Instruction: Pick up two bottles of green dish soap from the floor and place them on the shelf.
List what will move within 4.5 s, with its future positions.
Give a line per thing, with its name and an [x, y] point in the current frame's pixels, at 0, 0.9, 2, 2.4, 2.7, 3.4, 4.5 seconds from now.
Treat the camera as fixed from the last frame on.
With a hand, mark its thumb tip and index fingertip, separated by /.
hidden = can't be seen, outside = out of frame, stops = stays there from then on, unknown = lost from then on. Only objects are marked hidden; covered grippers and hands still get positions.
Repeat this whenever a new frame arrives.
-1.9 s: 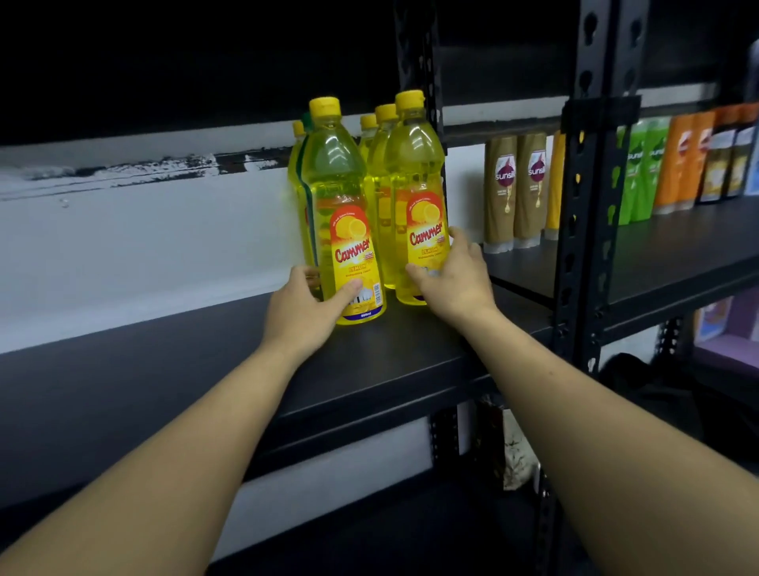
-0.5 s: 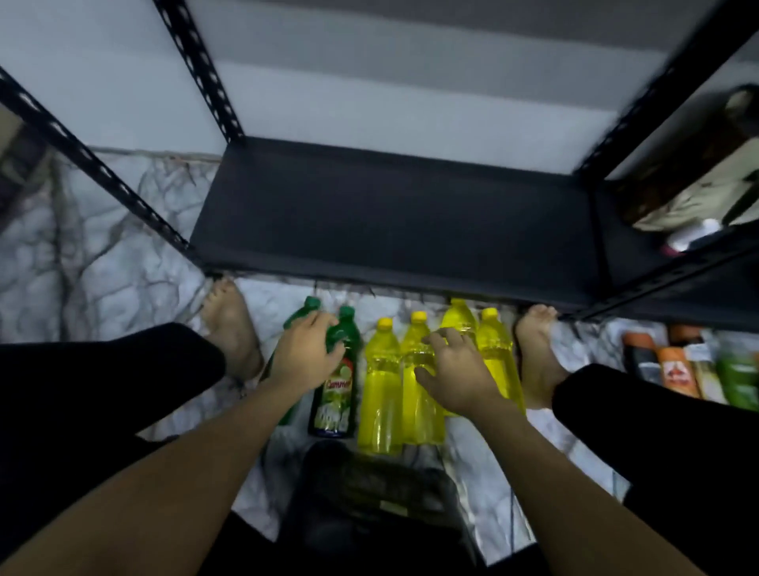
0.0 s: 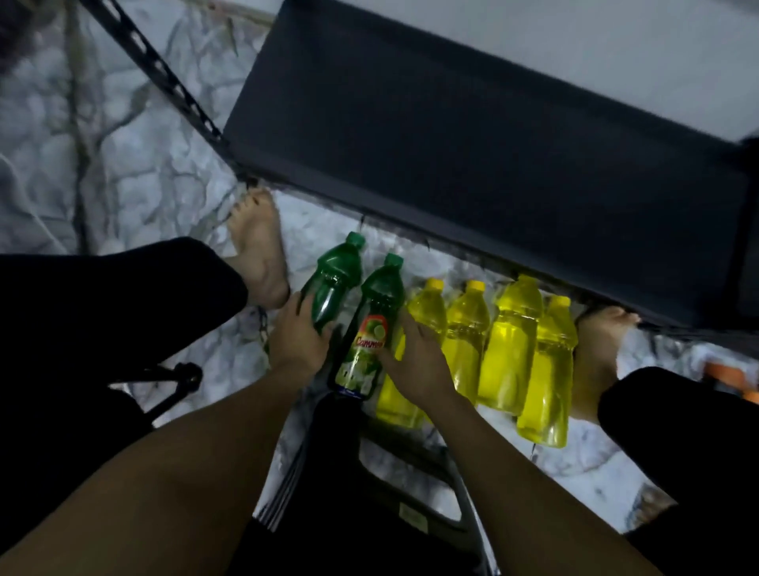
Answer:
green dish soap bottle: [320, 297] [309, 290] [346, 272] [337, 278] hidden hidden hidden
green dish soap bottle: [370, 329] [359, 321] [458, 374] hidden hidden hidden hidden
left hand: [331, 322]/[311, 292] [333, 314]/[297, 273] [371, 292]/[344, 238] [421, 365]/[326, 10] unknown
right hand: [377, 347]/[405, 305] [331, 346]/[392, 299] [416, 366]/[530, 278] unknown

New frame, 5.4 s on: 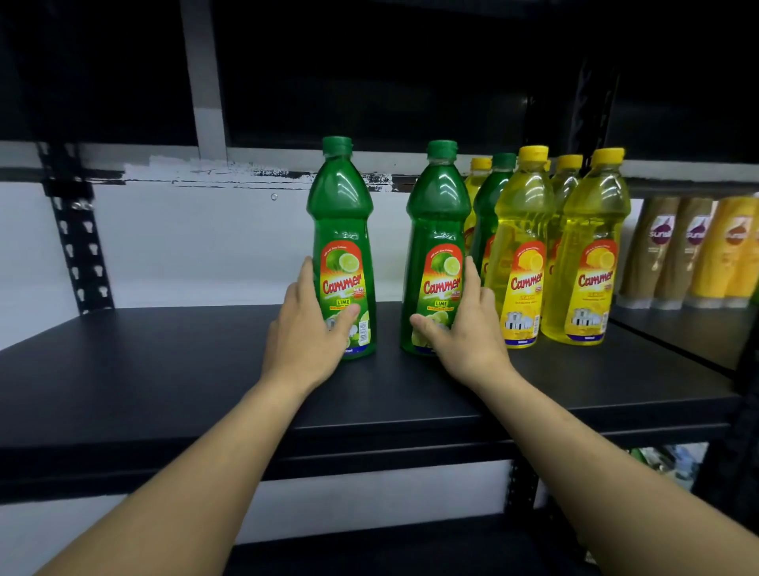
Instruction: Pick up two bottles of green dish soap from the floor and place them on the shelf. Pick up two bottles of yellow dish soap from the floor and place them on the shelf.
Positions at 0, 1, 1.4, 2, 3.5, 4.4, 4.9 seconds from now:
green dish soap bottle: [342, 252] [353, 238] [355, 234] [356, 233] [358, 293] hidden hidden
green dish soap bottle: [435, 252] [419, 236] [416, 234] [416, 234] [426, 295] hidden hidden
left hand: [357, 304]/[311, 254] [369, 292]/[327, 239] [370, 288]/[329, 240] [371, 296]/[328, 245] outside/[376, 541] outside outside
right hand: [415, 314]/[473, 252] [405, 286]/[437, 273] [407, 285]/[444, 253] [405, 298]/[446, 250] outside/[436, 507] outside outside

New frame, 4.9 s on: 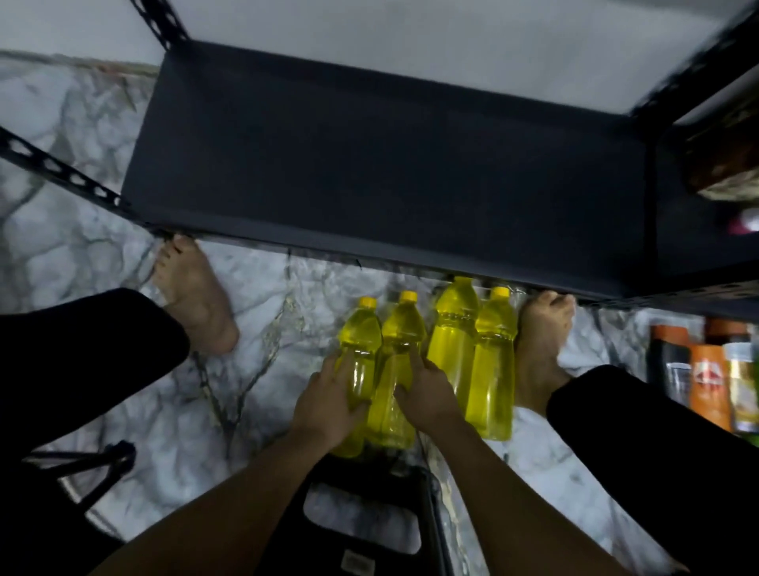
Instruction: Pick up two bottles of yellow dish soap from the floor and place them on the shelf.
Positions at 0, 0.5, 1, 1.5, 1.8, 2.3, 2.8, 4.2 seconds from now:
yellow dish soap bottle: [356, 374] [341, 363] [330, 365] [286, 354] [275, 348] [277, 345] [247, 389] hidden
yellow dish soap bottle: [397, 371] [388, 364] [370, 365] [357, 366] [352, 361] [352, 359] [356, 405] hidden
left hand: [367, 401]/[350, 349] [359, 403]/[327, 338] [368, 397]/[324, 353] [330, 394]/[299, 348] [326, 387]/[296, 345] [323, 390]/[298, 339] [329, 373]/[291, 331] unknown
right hand: [396, 386]/[413, 341] [394, 378]/[414, 337] [392, 371]/[412, 338] [373, 372]/[418, 339] [366, 363]/[425, 335] [362, 373]/[422, 335] [362, 375]/[429, 331] unknown

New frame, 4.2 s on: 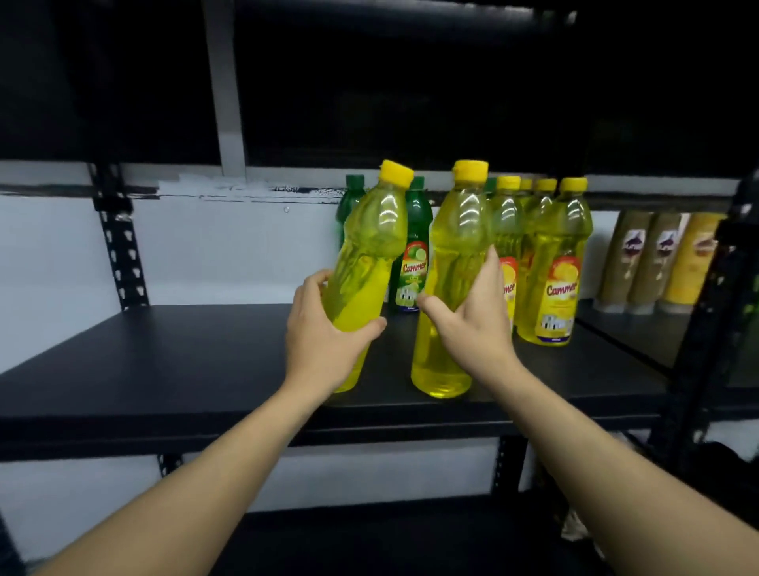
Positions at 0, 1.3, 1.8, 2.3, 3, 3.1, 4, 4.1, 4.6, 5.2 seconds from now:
yellow dish soap bottle: [364, 276] [334, 273] [343, 273] [346, 272] [350, 268] [352, 265] [365, 258] stops
yellow dish soap bottle: [454, 283] [431, 275] [421, 275] [418, 273] [421, 267] [420, 266] [418, 259] stops
left hand: [383, 317]/[336, 274] [363, 308]/[327, 300] [363, 310]/[330, 296] [358, 310]/[324, 284] [370, 324]/[323, 264] [371, 321]/[327, 264] [376, 314]/[346, 250] [376, 313]/[348, 250] [383, 325]/[353, 278] [424, 458]/[409, 421]
right hand: [420, 293]/[488, 238] [411, 305]/[452, 290] [412, 309]/[444, 289] [412, 320]/[443, 287] [407, 314]/[453, 277] [406, 310]/[448, 277] [407, 306]/[448, 257] [407, 307]/[448, 256] [413, 320]/[437, 287] [439, 440]/[452, 403]

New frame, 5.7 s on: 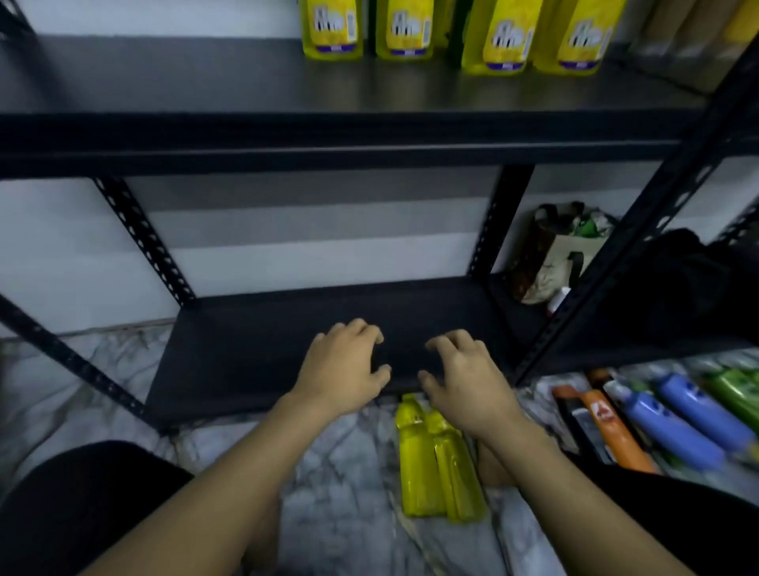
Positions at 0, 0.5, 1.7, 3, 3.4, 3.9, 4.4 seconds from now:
yellow dish soap bottle: [419, 461] [419, 461] [402, 442] [376, 459] [363, 391] [311, 214] outside
yellow dish soap bottle: [458, 468] [458, 468] [442, 445] [441, 461] [432, 388] [454, 174] outside
left hand: [393, 362]/[383, 334] [394, 465]/[381, 440] [410, 476]/[385, 426] [388, 482]/[362, 442] [378, 425]/[349, 363] [357, 267]/[264, 139] outside
right hand: [418, 372]/[428, 348] [442, 464]/[455, 437] [439, 477]/[462, 447] [423, 480]/[459, 439] [419, 416]/[458, 354] [394, 246]/[509, 80] outside

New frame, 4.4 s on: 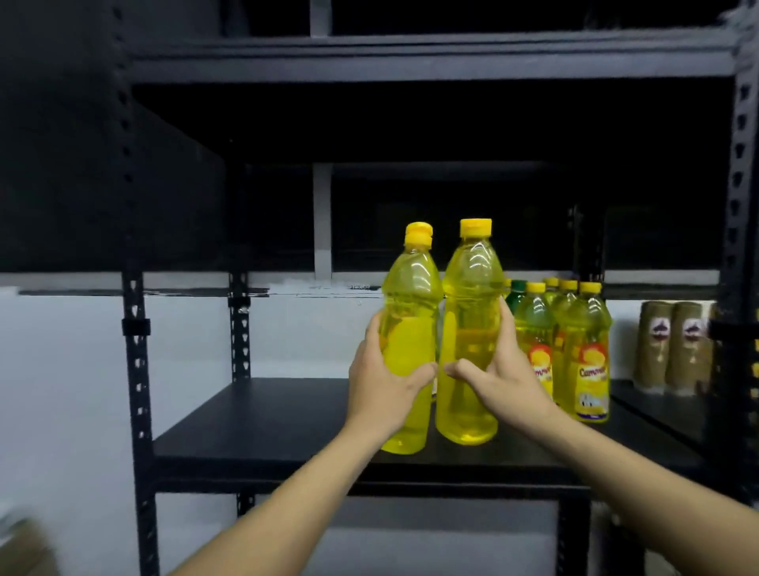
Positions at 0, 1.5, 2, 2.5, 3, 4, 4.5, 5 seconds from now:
yellow dish soap bottle: [408, 340] [409, 358] [407, 356] [413, 358] [416, 357] [417, 361] [419, 359] [426, 357]
yellow dish soap bottle: [471, 334] [466, 361] [472, 359] [476, 359] [474, 357] [473, 361] [473, 359] [484, 355]
left hand: [440, 361]/[389, 307] [434, 389]/[385, 359] [434, 391]/[396, 369] [432, 387]/[404, 371] [422, 381]/[395, 362] [438, 314]/[417, 287] [438, 344]/[404, 310] [432, 393]/[408, 355]
right hand: [445, 364]/[491, 289] [441, 395]/[485, 355] [447, 390]/[487, 364] [457, 382]/[487, 366] [456, 385]/[492, 362] [452, 393]/[486, 365] [454, 392]/[510, 353] [474, 386]/[513, 357]

